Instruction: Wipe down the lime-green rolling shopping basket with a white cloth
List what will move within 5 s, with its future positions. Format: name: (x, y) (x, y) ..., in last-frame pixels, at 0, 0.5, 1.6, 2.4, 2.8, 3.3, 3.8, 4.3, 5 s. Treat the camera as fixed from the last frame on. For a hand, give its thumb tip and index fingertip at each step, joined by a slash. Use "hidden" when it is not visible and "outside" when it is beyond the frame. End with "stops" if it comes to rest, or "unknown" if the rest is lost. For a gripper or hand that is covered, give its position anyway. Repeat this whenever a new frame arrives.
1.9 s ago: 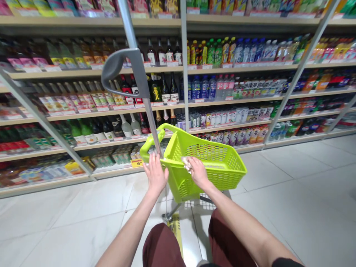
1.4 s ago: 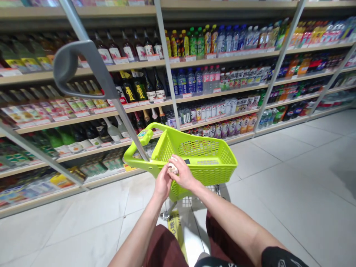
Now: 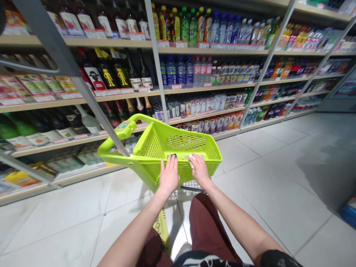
lime-green shopping cart: (172, 152) (173, 153) (171, 154) (165, 154) (161, 153) (167, 156) (167, 163) (166, 163) (171, 162)
white cloth: (191, 158) (207, 157) (210, 158) (185, 154) (171, 153) (183, 153) (172, 157) (169, 155) (153, 160)
left hand: (178, 173)/(177, 158) (189, 175)/(190, 160) (173, 173)/(174, 158) (151, 171)/(152, 155) (148, 170)/(151, 154) (146, 171)/(146, 154) (142, 177)/(142, 159) (152, 176)/(150, 157) (138, 169)/(136, 153)
right hand: (196, 166)/(189, 159) (209, 166)/(203, 157) (214, 164)/(208, 156) (189, 158)/(183, 151) (176, 157)/(168, 151) (185, 156)/(179, 151) (179, 163)/(169, 157) (176, 160)/(166, 154) (159, 163)/(148, 153)

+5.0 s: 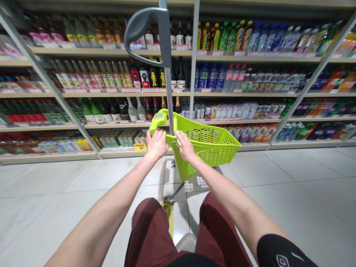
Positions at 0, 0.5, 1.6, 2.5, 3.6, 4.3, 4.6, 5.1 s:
lime-green shopping cart: (194, 145) (196, 147) (195, 147) (187, 157) (187, 158) (190, 157) (194, 154) (194, 153)
white cloth: (178, 141) (183, 145) (175, 150) (195, 148) (187, 139) (197, 140) (179, 146) (216, 138)
left hand: (167, 143)/(167, 131) (170, 153)/(171, 141) (173, 153)/(174, 143) (178, 150)/(173, 136) (173, 148)/(169, 137) (179, 151)/(174, 139) stops
right hand: (183, 145)/(176, 134) (186, 150)/(179, 139) (180, 157)/(170, 145) (201, 156)/(192, 143) (194, 149)/(184, 138) (199, 146)/(191, 135) (183, 151)/(173, 140) (223, 136)/(215, 127)

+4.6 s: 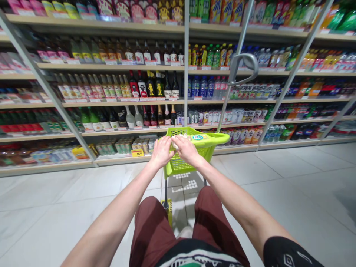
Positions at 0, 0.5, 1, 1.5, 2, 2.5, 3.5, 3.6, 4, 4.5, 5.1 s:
lime-green shopping cart: (188, 151) (188, 149) (190, 150) (191, 150) (192, 150) (191, 149) (191, 148) (190, 147) (189, 148) (192, 146) (197, 141)
white cloth: (175, 143) (204, 136) (198, 135) (198, 136) (194, 138) (187, 139) (208, 133) (207, 134) (201, 139) (198, 141) (191, 131)
right hand: (179, 147)/(170, 139) (209, 134)/(202, 128) (203, 145)/(199, 136) (206, 144)/(199, 136) (200, 147)/(192, 139) (192, 149)/(185, 143) (213, 141)/(207, 133) (210, 142)/(204, 134) (207, 148)/(199, 139) (203, 149)/(200, 133) (214, 134)/(212, 127)

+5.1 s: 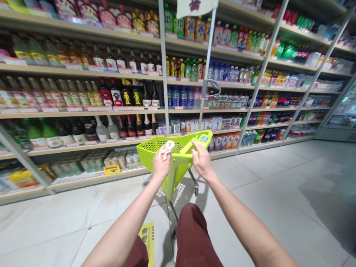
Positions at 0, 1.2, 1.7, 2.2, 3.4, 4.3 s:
lime-green shopping cart: (174, 159) (177, 153) (172, 153) (177, 159) (180, 157) (179, 154)
white cloth: (168, 148) (177, 150) (173, 153) (167, 155) (149, 155) (167, 166)
left hand: (171, 153)/(168, 145) (173, 155)/(179, 147) (171, 159)/(178, 150) (165, 158)/(172, 152) (148, 161)/(153, 153) (168, 166)/(169, 162)
right hand: (191, 151)/(190, 142) (195, 149)/(195, 148) (198, 155)/(199, 149) (199, 157)/(197, 149) (191, 158)/(191, 151) (183, 161)/(183, 153)

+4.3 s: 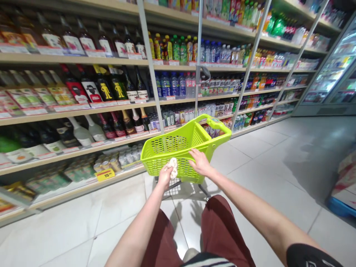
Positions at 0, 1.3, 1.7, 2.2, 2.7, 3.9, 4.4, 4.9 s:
white cloth: (173, 167) (149, 156) (152, 174) (152, 174) (161, 174) (157, 156) (164, 151) (169, 152)
left hand: (174, 167)/(173, 162) (151, 182)/(151, 178) (145, 180)/(145, 177) (157, 177)/(157, 172) (161, 176)/(162, 175) (157, 179)/(155, 175) (161, 177)/(159, 169) (167, 175)/(165, 166)
right hand: (190, 160)/(188, 151) (151, 164)/(146, 164) (154, 176)/(148, 173) (153, 174)/(149, 171) (161, 175)/(158, 172) (158, 163)/(154, 161) (165, 160)/(160, 158) (171, 161)/(166, 158)

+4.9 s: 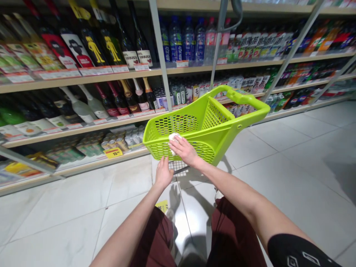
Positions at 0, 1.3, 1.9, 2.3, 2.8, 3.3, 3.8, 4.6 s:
white cloth: (174, 141) (193, 150) (199, 154) (206, 148) (213, 138) (246, 118) (255, 117) (205, 145)
left hand: (171, 169)/(169, 157) (186, 166)/(186, 153) (189, 166)/(192, 151) (195, 163)/(197, 148) (201, 160)/(205, 145) (211, 157)/(215, 140) (211, 157)/(216, 140) (190, 156)/(192, 140)
right hand: (177, 153)/(170, 149) (194, 161)/(188, 157) (201, 163)/(195, 159) (208, 157)/(202, 152) (215, 149)/(209, 143) (243, 133)/(238, 123) (253, 133)/(248, 121) (207, 149)/(200, 145)

